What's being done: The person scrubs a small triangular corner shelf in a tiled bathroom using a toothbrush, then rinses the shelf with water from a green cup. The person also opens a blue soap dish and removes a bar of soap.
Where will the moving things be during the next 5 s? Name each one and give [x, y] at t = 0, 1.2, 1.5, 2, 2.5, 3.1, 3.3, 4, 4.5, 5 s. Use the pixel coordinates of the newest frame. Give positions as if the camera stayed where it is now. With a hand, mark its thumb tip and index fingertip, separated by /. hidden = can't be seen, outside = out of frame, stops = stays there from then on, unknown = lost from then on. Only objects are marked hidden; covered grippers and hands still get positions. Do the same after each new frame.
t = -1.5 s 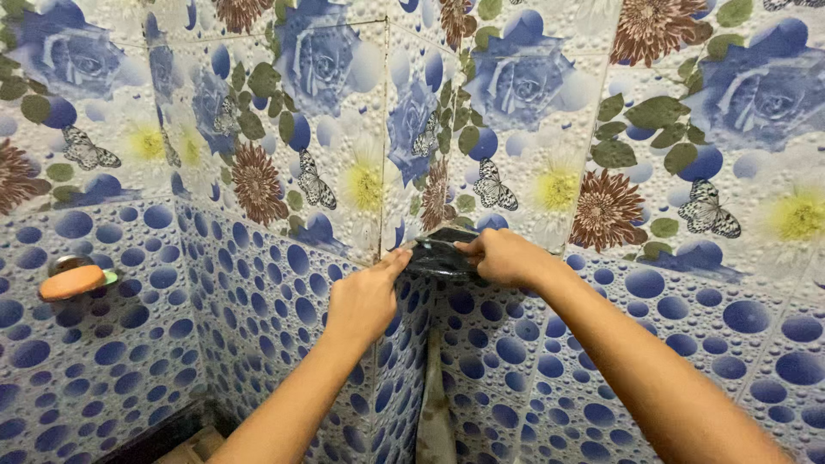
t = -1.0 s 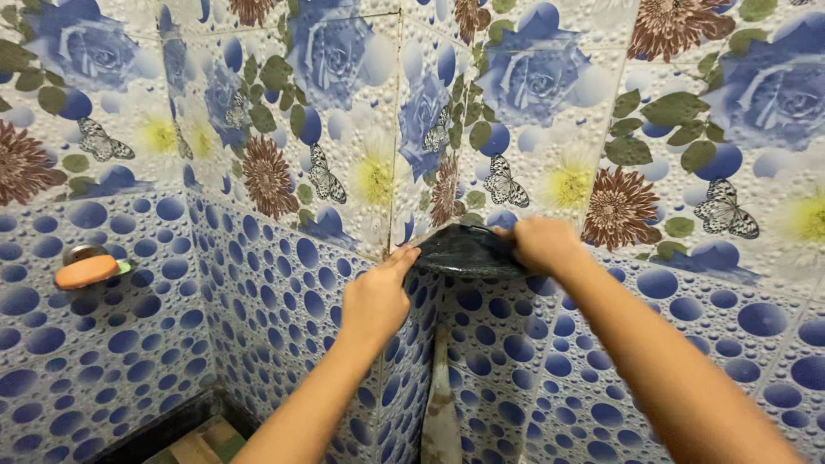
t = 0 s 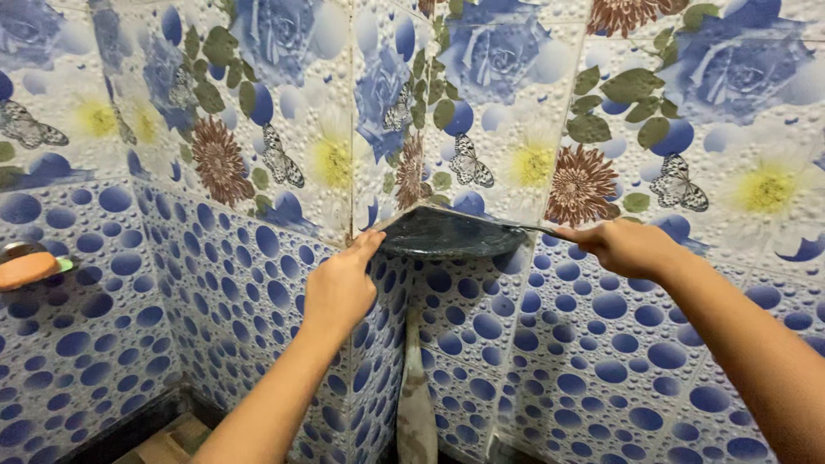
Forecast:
grey toothbrush: [547, 231] [535, 254] [452, 256] [472, 244] [488, 234] [438, 233] [457, 214] [483, 238] [427, 249] [518, 255]
right hand: [584, 249]/[551, 230] [551, 276]/[530, 248] [493, 289]/[459, 254] [504, 275]/[477, 247] [510, 258]/[483, 230] [469, 248]/[446, 231] [486, 231]/[464, 219] [533, 264]/[491, 239] [463, 281]/[429, 246] [533, 284]/[515, 258]

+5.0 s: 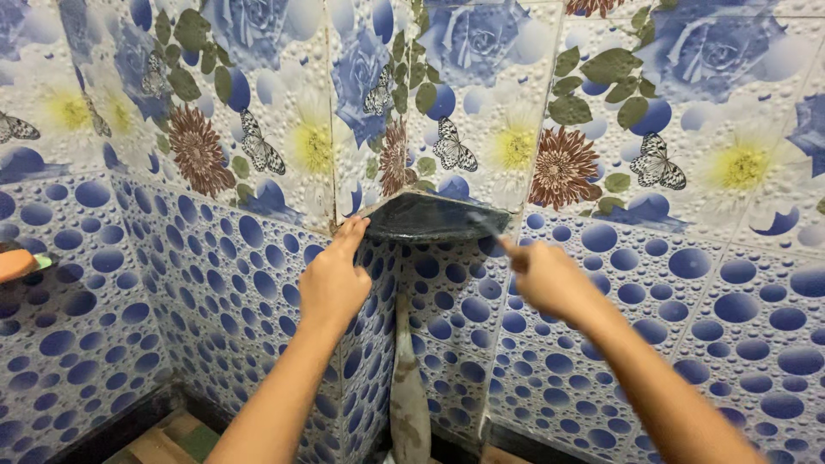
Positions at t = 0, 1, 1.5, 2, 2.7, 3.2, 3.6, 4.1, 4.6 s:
grey toothbrush: [503, 241] [415, 268] [489, 270] [512, 263] [516, 258] [532, 240] [495, 208] [514, 208] [434, 191]
right hand: [518, 269]/[500, 245] [436, 337]/[424, 279] [491, 323]/[489, 287] [516, 310]/[518, 271] [512, 296]/[521, 264] [549, 271]/[535, 234] [522, 220]/[499, 211] [549, 219]/[517, 208] [451, 197]/[445, 197]

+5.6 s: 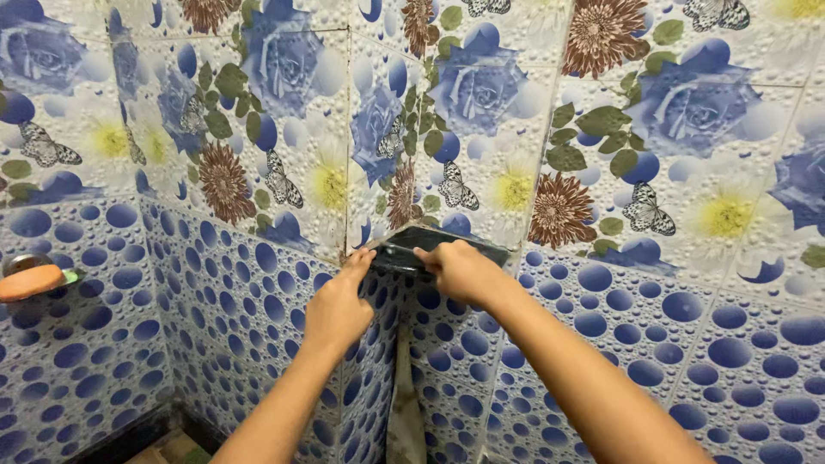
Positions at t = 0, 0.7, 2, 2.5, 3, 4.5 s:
grey toothbrush: [415, 253] [421, 261] [458, 265] [505, 260] [436, 270] [426, 296]
left hand: [356, 299]/[369, 248] [354, 299]/[369, 248] [356, 298]/[372, 248] [353, 296]/[372, 248] [351, 293]/[371, 247] [341, 290]/[361, 246]
right hand: [443, 271]/[420, 255] [439, 280]/[425, 262] [481, 289]/[459, 267] [521, 278]/[508, 264] [466, 303]/[443, 273] [439, 354]/[435, 306]

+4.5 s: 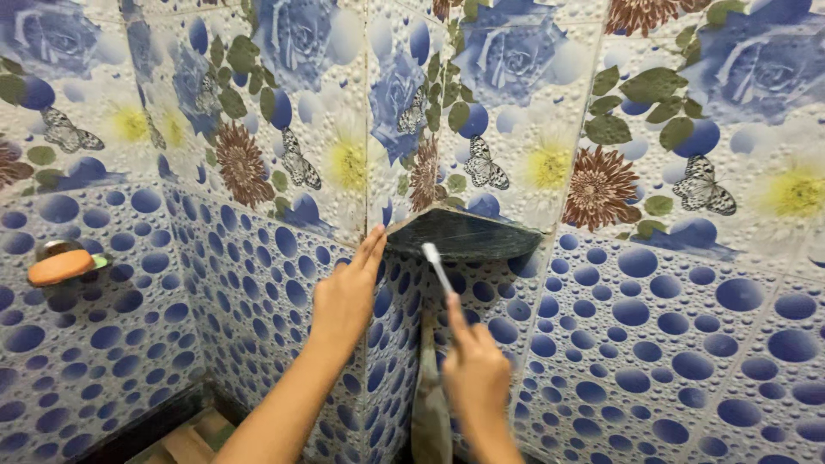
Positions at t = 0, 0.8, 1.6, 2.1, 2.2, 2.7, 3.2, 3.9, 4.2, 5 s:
grey toothbrush: [445, 284] [458, 286] [469, 282] [526, 276] [506, 284] [539, 255] [547, 248] [514, 243] [513, 238] [561, 231]
right hand: [459, 344]/[455, 294] [461, 343]/[463, 297] [472, 343]/[474, 293] [527, 321]/[531, 288] [513, 335]/[510, 294] [545, 285]/[542, 260] [564, 273]/[547, 245] [549, 270]/[519, 245] [536, 262]/[515, 241] [575, 242]/[576, 226]

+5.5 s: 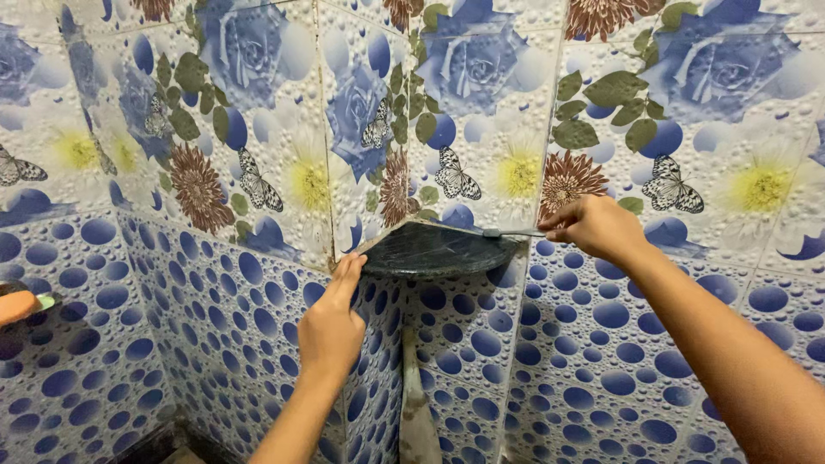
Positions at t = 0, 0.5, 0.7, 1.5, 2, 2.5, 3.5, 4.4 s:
grey toothbrush: [531, 233] [490, 226] [502, 207] [486, 196] [460, 188] [441, 201] [459, 193] [521, 204]
right hand: [547, 238]/[542, 224] [502, 230]/[491, 223] [518, 209]/[508, 200] [504, 195]/[501, 187] [473, 193]/[467, 191] [451, 201]/[443, 198] [477, 193]/[464, 193] [537, 212]/[535, 203]

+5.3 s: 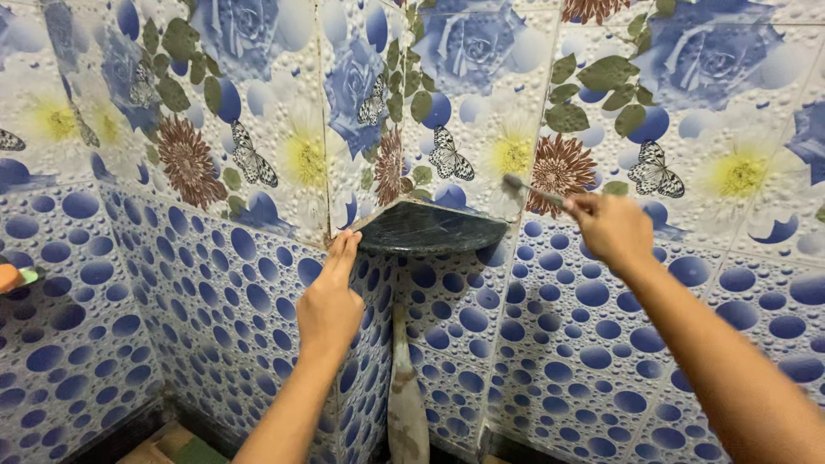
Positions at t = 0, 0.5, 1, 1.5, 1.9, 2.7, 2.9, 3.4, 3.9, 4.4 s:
grey toothbrush: [552, 198] [550, 241] [510, 229] [505, 244] [453, 262] [348, 230] [338, 234] [365, 218] [392, 203] [384, 203]
left hand: [340, 288]/[355, 232] [337, 287]/[354, 233] [338, 289]/[354, 233] [368, 277]/[356, 229] [450, 252]/[438, 254] [351, 238]/[335, 245] [338, 235]/[317, 241] [345, 215]/[344, 218] [376, 200]/[374, 201] [364, 196]/[362, 201]
right hand: [567, 207]/[572, 206] [557, 240]/[561, 241] [518, 229]/[530, 228] [524, 254]/[509, 245] [454, 269]/[443, 257] [482, 274]/[461, 232] [481, 278]/[462, 233] [482, 267]/[465, 231] stops

